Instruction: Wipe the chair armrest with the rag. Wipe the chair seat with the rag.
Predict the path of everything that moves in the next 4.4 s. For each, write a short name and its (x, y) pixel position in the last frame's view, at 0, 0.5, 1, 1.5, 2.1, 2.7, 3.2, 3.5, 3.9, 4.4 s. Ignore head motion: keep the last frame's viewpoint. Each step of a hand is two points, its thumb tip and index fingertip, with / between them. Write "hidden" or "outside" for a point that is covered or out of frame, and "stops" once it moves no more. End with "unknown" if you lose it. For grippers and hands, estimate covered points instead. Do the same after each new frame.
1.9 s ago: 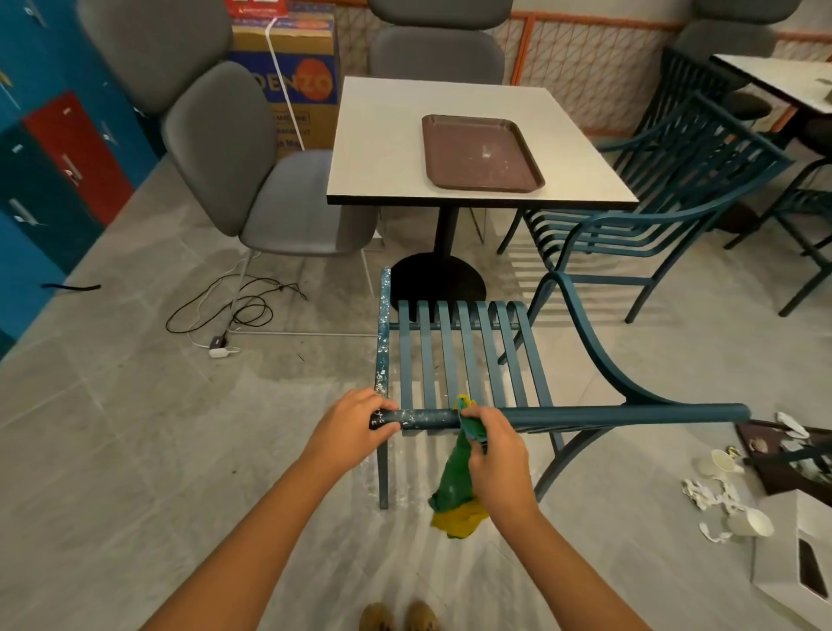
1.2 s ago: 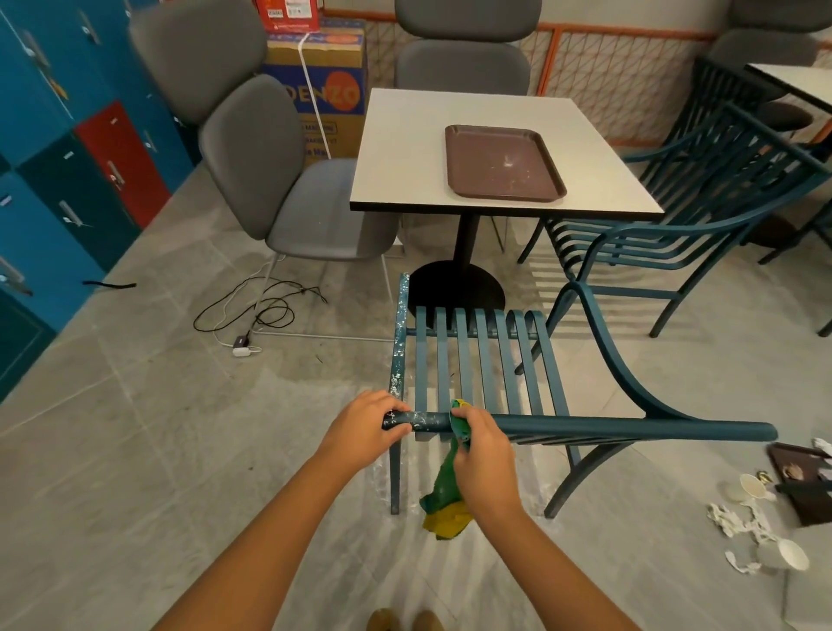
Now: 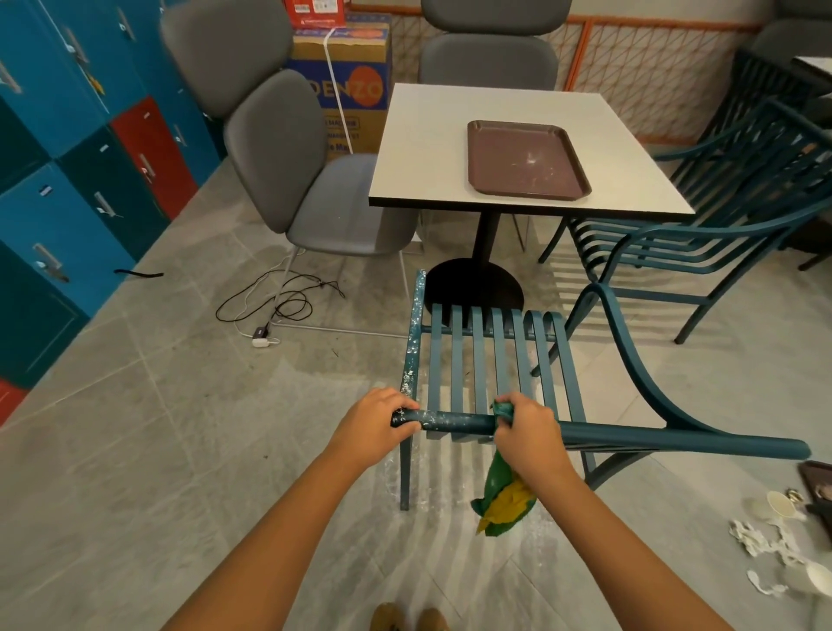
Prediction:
green, yellow and teal rag: (503, 481) (484, 474) (464, 490) (453, 481) (403, 480) (401, 479) (445, 486) (405, 487) (415, 467) (370, 457)
left hand: (420, 418)/(419, 398) (413, 428)/(417, 399) (405, 421)/(415, 402) (396, 423)/(419, 403) (396, 417)/(417, 402) (396, 418)/(415, 402) (395, 418)/(414, 403) (394, 419)/(416, 405) (395, 422)/(427, 416) (394, 421)/(423, 415)
right hand: (505, 420)/(497, 397) (480, 412)/(467, 390) (466, 421)/(463, 393) (466, 422)/(458, 391) (424, 431)/(420, 395) (423, 436)/(430, 393) (456, 422)/(462, 391) (423, 419)/(430, 385) (449, 429)/(461, 390) (414, 424)/(427, 386)

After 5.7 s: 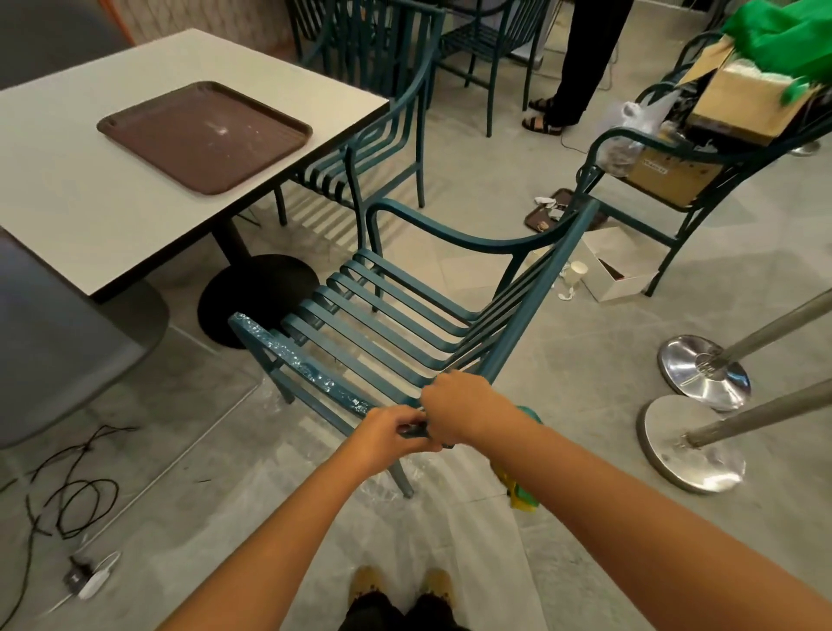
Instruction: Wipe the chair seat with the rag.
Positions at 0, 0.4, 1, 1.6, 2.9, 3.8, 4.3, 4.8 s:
green, yellow and teal rag: (516, 476) (501, 486) (465, 510) (425, 516) (479, 453) (517, 450) (475, 487) (452, 470)
left hand: (439, 444)/(438, 424) (440, 445)/(440, 416) (429, 437)/(439, 417) (412, 433)/(429, 418) (422, 416)/(421, 428) (426, 416)/(425, 422) stops
right hand: (426, 420)/(430, 402) (460, 421)/(433, 398) (454, 473)/(426, 424) (416, 480)/(427, 437) (434, 411)/(436, 384) (461, 379)/(458, 360) (427, 433)/(421, 413) (454, 421)/(446, 379)

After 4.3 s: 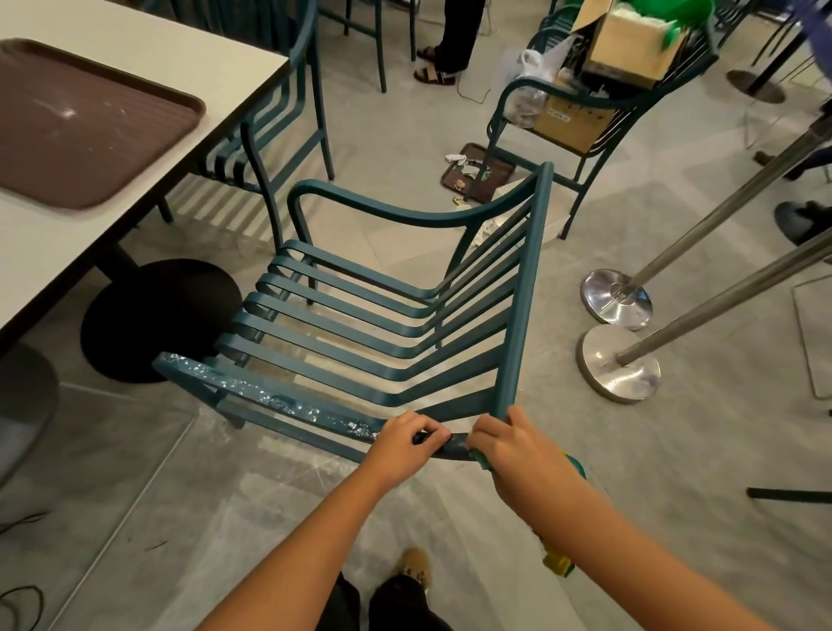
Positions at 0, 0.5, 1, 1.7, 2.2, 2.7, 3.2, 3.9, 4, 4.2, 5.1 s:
green, yellow and teal rag: (546, 501) (517, 489) (529, 486) (554, 517) (518, 518) (434, 534) (426, 486) (415, 503) (408, 499) (395, 497) (448, 470)
left hand: (446, 427)/(444, 429) (445, 429)/(443, 429) (445, 427)/(440, 427) (445, 427)/(442, 427) (444, 426)/(442, 428) (415, 435)/(426, 420) (374, 438)/(387, 419) (384, 439)/(393, 417) (385, 439)/(394, 417) (391, 447)/(405, 434) (422, 495)/(444, 469)
right hand: (476, 456)/(458, 433) (501, 435)/(479, 391) (498, 411)/(473, 373) (479, 444)/(457, 427) (495, 451)/(470, 410) (427, 557)/(433, 490) (424, 515)/(439, 451) (446, 436)/(457, 413) (434, 440)/(449, 415) (415, 439)/(431, 415) (410, 448)/(461, 443)

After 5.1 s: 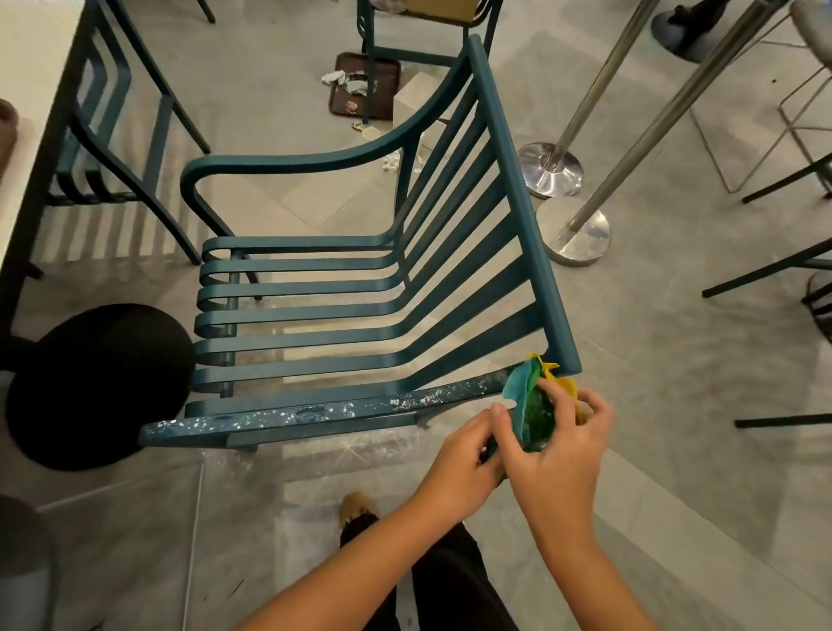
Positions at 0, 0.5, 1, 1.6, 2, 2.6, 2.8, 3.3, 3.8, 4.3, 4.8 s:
green, yellow and teal rag: (533, 406) (509, 426) (496, 433) (499, 434) (469, 436) (490, 435) (461, 440) (488, 437) (502, 433) (486, 442) (458, 443)
left hand: (515, 439)/(523, 405) (470, 420)/(469, 398) (373, 410)/(370, 383) (364, 413)/(369, 387) (364, 411)/(369, 386) (365, 412)/(369, 386) (365, 415)/(369, 389) (368, 402)/(367, 389) (369, 405)/(365, 390) (353, 408)/(353, 389) (353, 409)/(352, 393)
right hand: (492, 403)/(535, 375) (524, 391)/(526, 361) (507, 415)/(505, 392) (503, 381)/(504, 370) (468, 390)/(470, 373) (497, 391)/(498, 373) (472, 388)/(471, 374) (497, 388)/(496, 375) (516, 381)/(512, 364) (507, 419)/(501, 392) (478, 387)/(472, 375)

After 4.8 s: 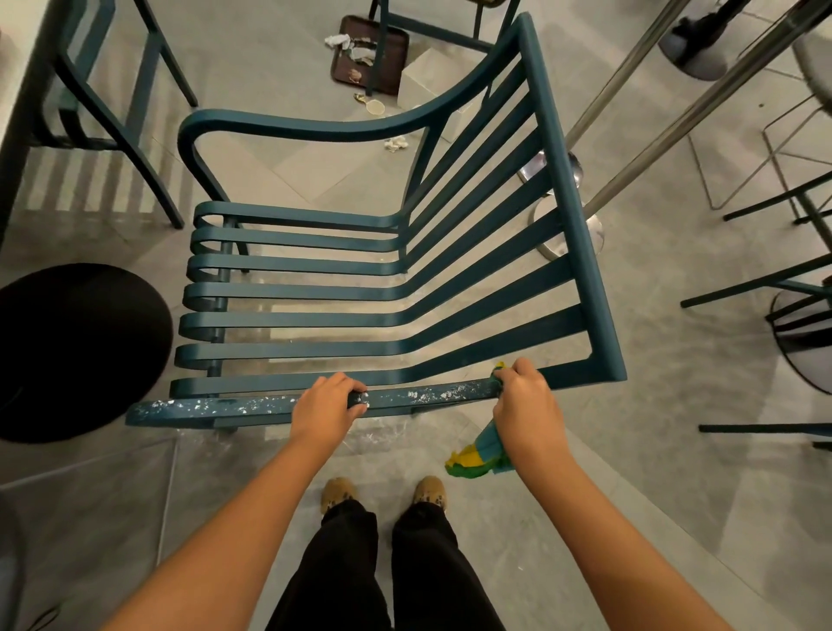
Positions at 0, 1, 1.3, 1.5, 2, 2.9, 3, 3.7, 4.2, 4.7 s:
green, yellow and teal rag: (485, 442) (536, 435) (501, 434) (476, 436) (490, 440) (474, 440) (469, 440) (450, 444) (411, 443) (406, 443)
left hand: (368, 399)/(365, 382) (365, 402)/(362, 384) (365, 401)/(361, 384) (365, 401)/(362, 384) (365, 400)/(362, 382) (366, 399)/(363, 381) (367, 400)/(363, 381) (368, 399)/(363, 379) (368, 398)/(366, 375) (307, 404)/(302, 377)
right hand: (509, 387)/(501, 373) (563, 375)/(556, 358) (525, 394)/(523, 375) (498, 395)/(496, 372) (508, 401)/(507, 378) (488, 388)/(486, 374) (481, 390)/(479, 373) (468, 408)/(462, 385) (434, 398)/(429, 377) (425, 408)/(420, 388)

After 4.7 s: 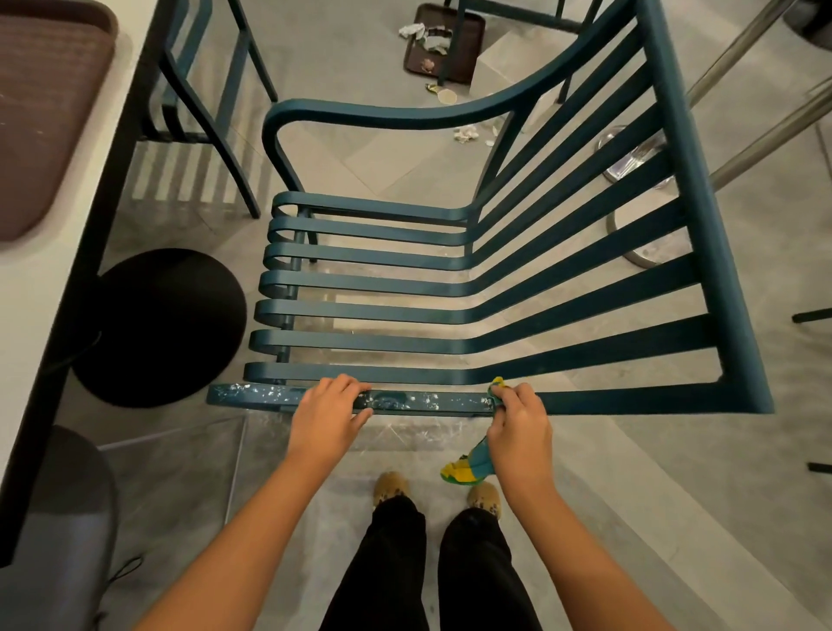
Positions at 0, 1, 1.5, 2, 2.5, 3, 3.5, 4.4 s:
green, yellow and teal rag: (477, 453) (439, 451) (473, 450) (497, 454) (455, 449) (476, 450) (448, 440) (473, 451)
left hand: (375, 401)/(371, 372) (374, 399)/(371, 376) (374, 400)/(369, 376) (375, 399)/(371, 374) (374, 399)/(369, 375) (374, 399)/(369, 375) (426, 407)/(424, 384) (448, 437)/(458, 434)
right hand: (500, 418)/(495, 395) (461, 396)/(451, 382) (494, 402)/(487, 385) (517, 400)/(510, 384) (482, 393)/(469, 383) (495, 391)/(488, 374) (463, 396)/(457, 375) (464, 428)/(459, 423)

